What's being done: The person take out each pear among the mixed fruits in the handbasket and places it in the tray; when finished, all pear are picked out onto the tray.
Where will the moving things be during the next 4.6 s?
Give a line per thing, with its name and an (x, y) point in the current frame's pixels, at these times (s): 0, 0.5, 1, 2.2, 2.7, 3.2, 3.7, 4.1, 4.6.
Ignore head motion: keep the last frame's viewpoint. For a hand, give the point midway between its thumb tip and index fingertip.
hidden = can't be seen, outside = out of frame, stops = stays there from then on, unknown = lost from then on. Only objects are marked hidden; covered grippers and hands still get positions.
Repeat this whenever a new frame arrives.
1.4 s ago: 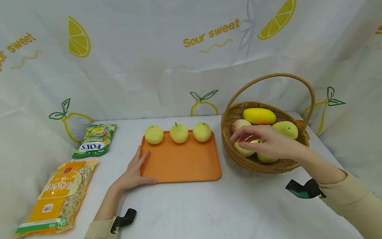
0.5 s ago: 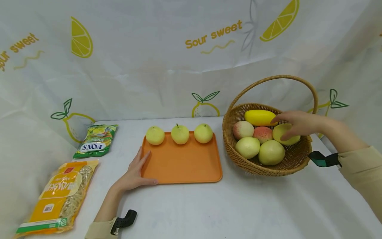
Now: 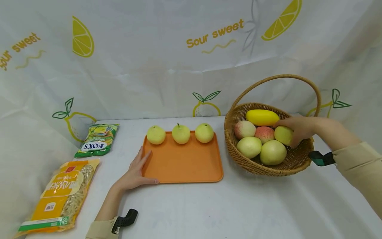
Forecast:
yellow-green pear: (285, 135) (285, 136) (283, 133) (258, 141) (251, 139) (241, 140) (218, 150) (204, 157) (194, 164)
right hand: (288, 137) (286, 139) (281, 134) (261, 138) (256, 135) (243, 137) (222, 145) (208, 154) (197, 161)

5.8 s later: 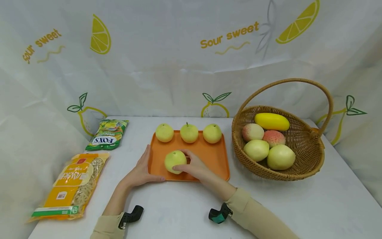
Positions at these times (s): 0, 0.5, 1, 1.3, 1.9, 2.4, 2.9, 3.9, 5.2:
yellow-green pear: (175, 162) (166, 160) (161, 159) stops
right hand: (179, 159) (170, 156) (165, 156) (164, 158) (166, 162) (166, 162) (179, 163) (209, 165) (260, 143)

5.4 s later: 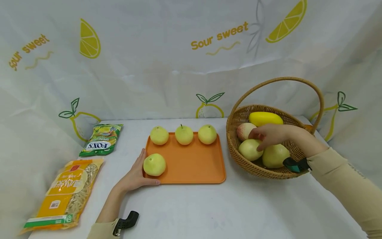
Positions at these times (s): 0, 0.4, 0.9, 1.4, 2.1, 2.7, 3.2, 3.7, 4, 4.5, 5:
yellow-green pear: (251, 149) (251, 150) (247, 149) (247, 148) (245, 147) (250, 142) (251, 140) (252, 140) (250, 137) (231, 140) (206, 154)
right hand: (257, 146) (257, 147) (249, 147) (251, 148) (247, 146) (251, 141) (256, 136) (257, 136) (255, 134) (236, 138) (209, 153)

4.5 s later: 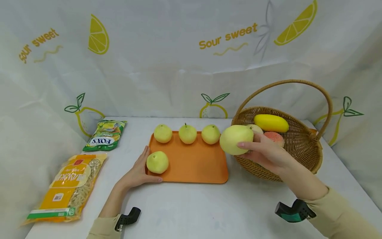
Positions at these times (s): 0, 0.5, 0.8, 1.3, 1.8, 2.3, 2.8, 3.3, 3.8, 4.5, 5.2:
yellow-green pear: (236, 140) (210, 154) (202, 160) (191, 162) (186, 162) stops
right hand: (241, 138) (214, 152) (206, 157) (193, 160) (187, 159) (186, 160) (188, 162) (192, 162) (202, 161) (224, 154) (253, 148)

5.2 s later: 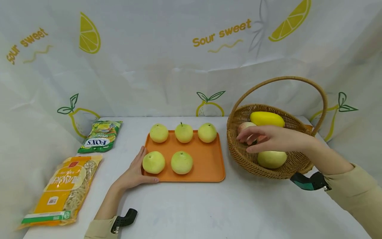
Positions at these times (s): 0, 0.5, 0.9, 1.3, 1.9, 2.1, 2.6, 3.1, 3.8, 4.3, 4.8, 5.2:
yellow-green pear: (272, 157) (272, 157) (271, 157) (267, 158) (253, 158) (252, 157) (251, 155) (253, 146) (254, 141) stops
right hand: (248, 146) (262, 145) (269, 152) (268, 157) (261, 160) (259, 159) (256, 158) (255, 148) (258, 138) (260, 138) (262, 137) (257, 137)

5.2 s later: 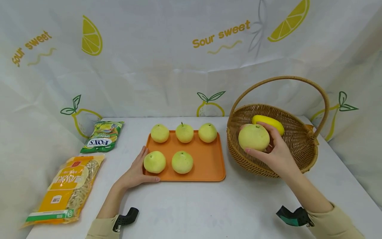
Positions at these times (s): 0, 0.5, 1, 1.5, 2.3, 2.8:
yellow-green pear: (254, 139) (240, 142) (225, 150) (215, 160) (211, 165) (211, 165)
right hand: (257, 136) (244, 140) (228, 150) (217, 160) (213, 165) (214, 165)

